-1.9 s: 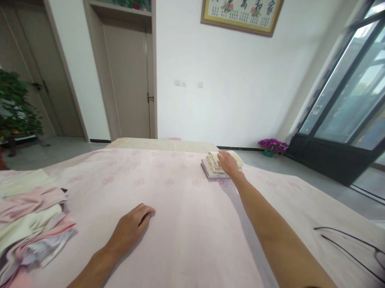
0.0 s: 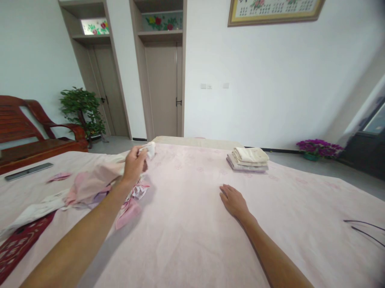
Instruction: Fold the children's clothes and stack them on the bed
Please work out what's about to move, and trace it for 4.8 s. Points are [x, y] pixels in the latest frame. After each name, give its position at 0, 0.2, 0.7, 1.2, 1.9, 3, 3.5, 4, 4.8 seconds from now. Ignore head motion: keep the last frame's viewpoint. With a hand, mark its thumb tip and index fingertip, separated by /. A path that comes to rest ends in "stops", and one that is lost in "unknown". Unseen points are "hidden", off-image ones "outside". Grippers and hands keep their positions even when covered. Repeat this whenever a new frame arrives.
white child's shirt with pink sleeves: hidden [159, 184] [176, 189] [180, 190] [193, 199] [198, 190] [223, 170] [238, 207] [223, 211]
right hand: [222, 194]/[220, 188] [229, 189]/[225, 186] [225, 192]/[221, 195] [219, 203]/[219, 197] [231, 191]/[231, 186] [222, 187]/[222, 191] [275, 153]/[269, 156] [275, 155]/[280, 165] [267, 194]/[271, 196]

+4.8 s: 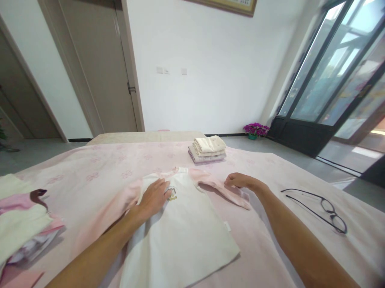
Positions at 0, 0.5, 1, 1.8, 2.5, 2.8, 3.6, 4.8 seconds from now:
white child's shirt with pink sleeves: [180, 224] [182, 223] [171, 227] [171, 227] [171, 227] [171, 227] [167, 228] [172, 224]
pile of pink, cream and lilac clothes: [21, 224] [21, 224] [21, 224] [21, 224] outside outside stops
left hand: [169, 189]/[170, 184] [172, 195]/[173, 184] [172, 195]/[173, 184] [144, 192]/[150, 186] outside/[20, 230] [100, 207]/[100, 209] [84, 196]/[90, 192] [140, 175]/[137, 182]
right hand: [226, 184]/[229, 185] [240, 171]/[240, 170] [200, 186]/[197, 180] [175, 194]/[178, 182] [176, 194]/[178, 182] [176, 193]/[178, 182] [176, 193]/[178, 182] [179, 181]/[182, 184]

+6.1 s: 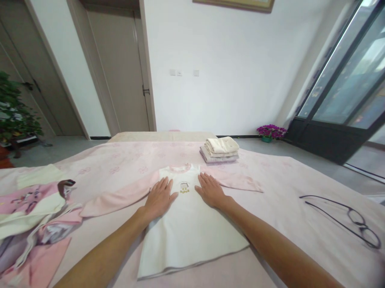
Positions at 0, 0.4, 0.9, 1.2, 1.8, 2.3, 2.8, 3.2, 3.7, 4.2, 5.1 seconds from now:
white child's shirt with pink sleeves: [186, 214] [187, 214] [188, 217] [182, 218] [182, 218] [182, 218] [182, 218] [182, 218] [178, 216] [180, 224] [182, 218]
left hand: [176, 194]/[172, 182] [173, 236]/[175, 223] [146, 274]/[155, 276] [175, 237]/[178, 228] [160, 276]/[172, 252] [157, 259]/[164, 258] [155, 248]/[162, 248] [100, 198]/[105, 189] [101, 198]/[98, 197] [159, 203]/[164, 190] [152, 238]/[149, 238]
right hand: [195, 188]/[198, 178] [224, 202]/[225, 189] [235, 220]/[233, 207] [206, 214]/[206, 199] [202, 208]/[203, 202] [156, 203]/[158, 188] [186, 185]/[192, 176] [188, 185]/[192, 177] [189, 185]/[191, 180] unknown

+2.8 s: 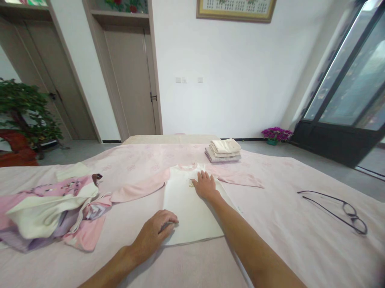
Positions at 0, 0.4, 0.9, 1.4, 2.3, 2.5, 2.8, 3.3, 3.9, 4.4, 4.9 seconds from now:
white child's shirt with pink sleeves: [191, 202] [191, 202] [189, 203] [191, 206] [192, 202] [198, 201] [202, 199] [203, 203] [204, 196] stops
left hand: [172, 223]/[177, 224] [125, 188]/[127, 182] [125, 189]/[121, 189] [175, 189]/[177, 181] [169, 216]/[167, 217] [188, 213]/[188, 212] [199, 211]/[197, 215] [186, 177]/[187, 180] [180, 172]/[179, 174] [179, 171]/[178, 174] [177, 169]/[172, 167]

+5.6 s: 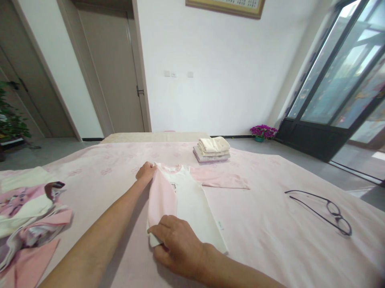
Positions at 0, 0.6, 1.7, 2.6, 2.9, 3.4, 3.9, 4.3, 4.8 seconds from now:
white child's shirt with pink sleeves: [183, 202] [176, 212] [176, 212] [180, 214] [175, 216] [169, 218] [167, 219] [161, 220] [159, 222]
left hand: [156, 167]/[153, 169] [161, 188]/[158, 179] [172, 218]/[171, 199] [171, 219]/[178, 211] [170, 209]/[172, 195] [146, 187]/[147, 183] [137, 179]/[140, 175] [128, 173]/[135, 170] [163, 195]/[168, 191]
right hand: [158, 247]/[154, 242] [153, 257]/[151, 225] [224, 177]/[223, 169] [229, 168]/[232, 166] [207, 155]/[204, 148] [156, 179]/[155, 171] [203, 226]/[196, 204] [175, 232]/[172, 223] [185, 196]/[184, 192]

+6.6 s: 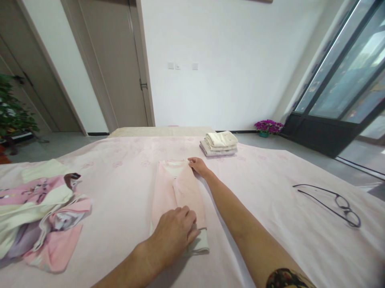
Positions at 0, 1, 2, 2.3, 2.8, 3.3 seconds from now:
left hand: [195, 233]/[193, 227] [180, 218]/[184, 219] [177, 198]/[179, 185] stops
right hand: [190, 165]/[187, 160] [192, 167]/[190, 161] [197, 195]/[192, 188] stops

